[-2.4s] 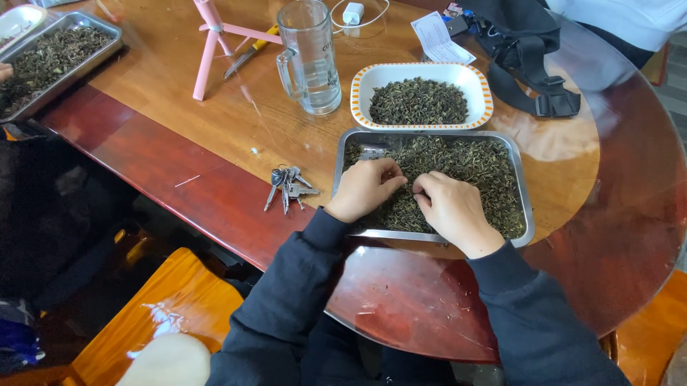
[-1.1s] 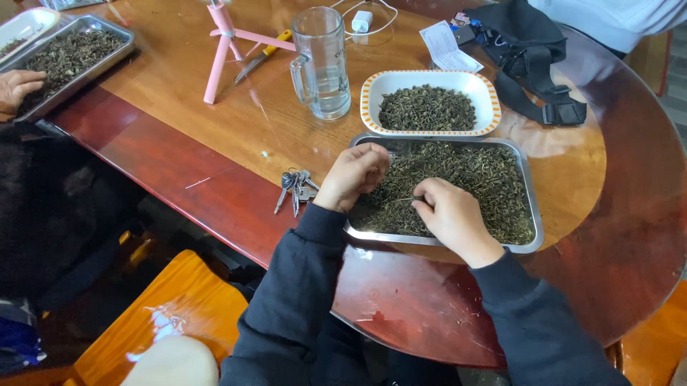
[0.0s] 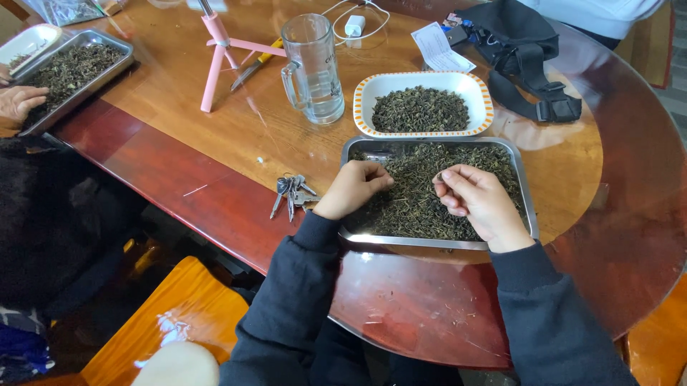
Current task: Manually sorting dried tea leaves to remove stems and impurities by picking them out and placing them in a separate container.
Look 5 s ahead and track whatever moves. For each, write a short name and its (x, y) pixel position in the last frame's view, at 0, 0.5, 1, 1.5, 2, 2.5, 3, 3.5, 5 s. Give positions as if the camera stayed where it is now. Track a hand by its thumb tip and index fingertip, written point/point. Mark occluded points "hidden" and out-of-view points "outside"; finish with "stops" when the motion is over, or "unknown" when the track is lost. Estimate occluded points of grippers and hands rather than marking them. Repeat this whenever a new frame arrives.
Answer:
left hand: (389, 180)/(390, 180) (378, 202)/(375, 192) (375, 176)/(375, 174) (387, 195)/(385, 191) (369, 155)/(369, 154) (376, 183)/(369, 185) (376, 189)/(370, 189) (365, 143)/(368, 151) (396, 160)/(396, 157)
right hand: (444, 173)/(436, 179) (454, 173)/(447, 162) (450, 176)/(442, 166) (447, 177)/(438, 171) (398, 206)/(396, 204) (409, 193)/(407, 188) (433, 179)/(430, 177) (420, 188)/(412, 187) (502, 152)/(500, 149)

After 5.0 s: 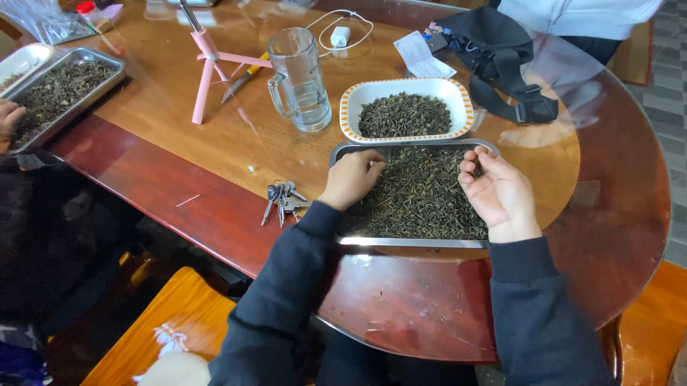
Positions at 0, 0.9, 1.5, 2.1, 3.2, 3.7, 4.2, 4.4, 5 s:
left hand: (382, 165)/(382, 163) (404, 178)/(396, 183) (400, 176)/(398, 170) (408, 202)/(404, 200) (411, 187)/(410, 184) (427, 192)/(425, 191) (415, 175)/(416, 178) (409, 165)/(412, 169) (396, 161)/(404, 166)
right hand: (480, 154)/(478, 151) (454, 182)/(452, 173) (457, 179)/(456, 175) (447, 172)/(445, 168) (481, 156)/(481, 157) (482, 153)/(480, 148) (463, 175)/(463, 171) (455, 189)/(457, 182) (476, 162)/(471, 160)

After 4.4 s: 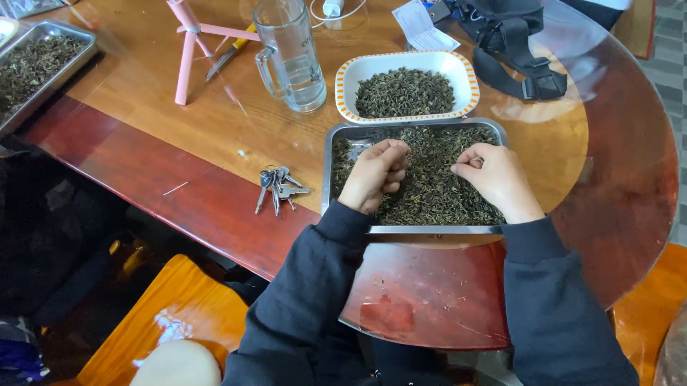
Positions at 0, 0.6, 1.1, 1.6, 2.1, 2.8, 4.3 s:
small handful of dried tea leaves: (483, 151) (480, 155) (421, 174) (400, 158) hidden hidden hidden
left hand: (407, 148)/(411, 151) (393, 143)/(403, 148) (409, 147)/(430, 170) (410, 131)/(421, 136) (378, 25)/(405, 35) (413, 133)/(422, 132) (383, 158)/(395, 151)
right hand: (455, 172)/(457, 165) (479, 143)/(473, 142) (446, 150)/(423, 139) (494, 136)/(487, 130) (487, 142)/(481, 138) (484, 145)/(473, 136) (468, 151)/(453, 147)

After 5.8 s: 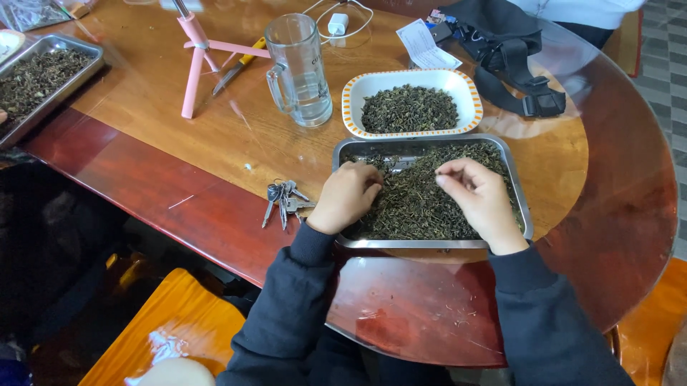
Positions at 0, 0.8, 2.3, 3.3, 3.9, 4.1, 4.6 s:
left hand: (380, 189)/(380, 183) (373, 173)/(387, 160) (371, 170)/(380, 161) (410, 197)/(408, 187) (391, 169)/(389, 169) (385, 160)/(382, 161) (386, 162)/(382, 164)
right hand: (438, 180)/(438, 172) (463, 169)/(459, 156) (417, 209)/(414, 195) (444, 184)/(438, 182) (440, 186)/(434, 184) (413, 201)/(408, 196) (425, 197)/(420, 197)

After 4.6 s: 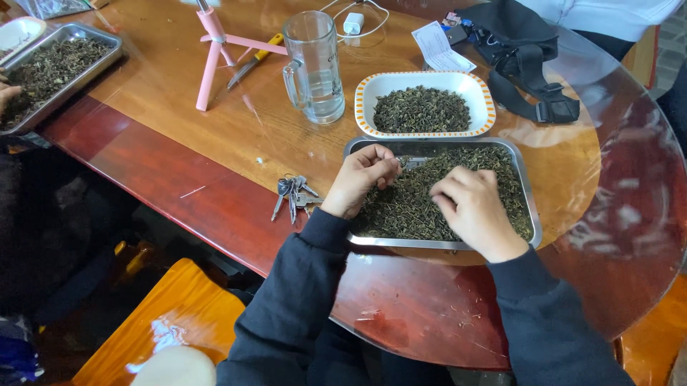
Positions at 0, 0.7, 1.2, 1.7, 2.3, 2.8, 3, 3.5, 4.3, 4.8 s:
left hand: (398, 161)/(394, 163) (397, 170)/(402, 165) (406, 205)/(408, 201) (406, 207)/(403, 205) (404, 193)/(403, 190) (430, 231)/(430, 218) (416, 215)/(415, 209) (398, 189)/(397, 187) (406, 207)/(406, 206) (409, 204)/(410, 203)
right hand: (435, 198)/(430, 197) (449, 190)/(445, 185) (482, 173)/(479, 161) (469, 195)/(465, 193) (443, 206)/(436, 200) (453, 198)/(447, 181) (448, 200)/(443, 187) (467, 205)/(464, 204) (484, 185)/(482, 179) (489, 173)/(488, 171)

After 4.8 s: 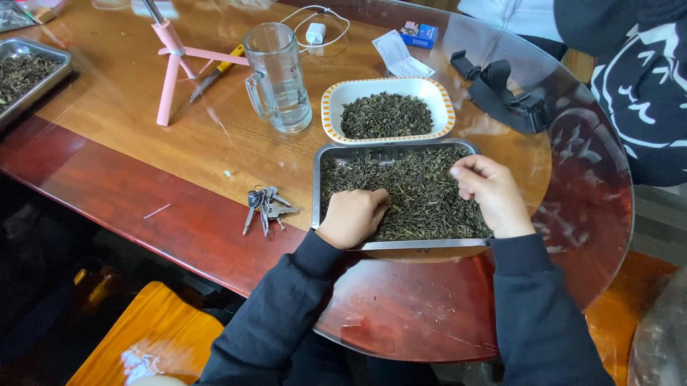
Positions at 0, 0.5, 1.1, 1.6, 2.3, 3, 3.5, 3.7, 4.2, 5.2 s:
left hand: (382, 207)/(383, 206) (391, 211)/(393, 208) (389, 210)/(389, 208) (390, 210)/(390, 208) (392, 210)/(393, 208) (394, 211)/(395, 206) (418, 225)/(420, 223) (415, 221)/(413, 215) (392, 179)/(396, 184) (408, 199)/(412, 196)
right hand: (454, 172)/(453, 170) (477, 163)/(478, 158) (449, 197)/(448, 193) (463, 192)/(459, 185) (457, 190)/(455, 186) (449, 191)/(442, 183) (456, 178)/(449, 175) (470, 169)/(463, 163) (434, 189)/(421, 183) (459, 169)/(448, 169)

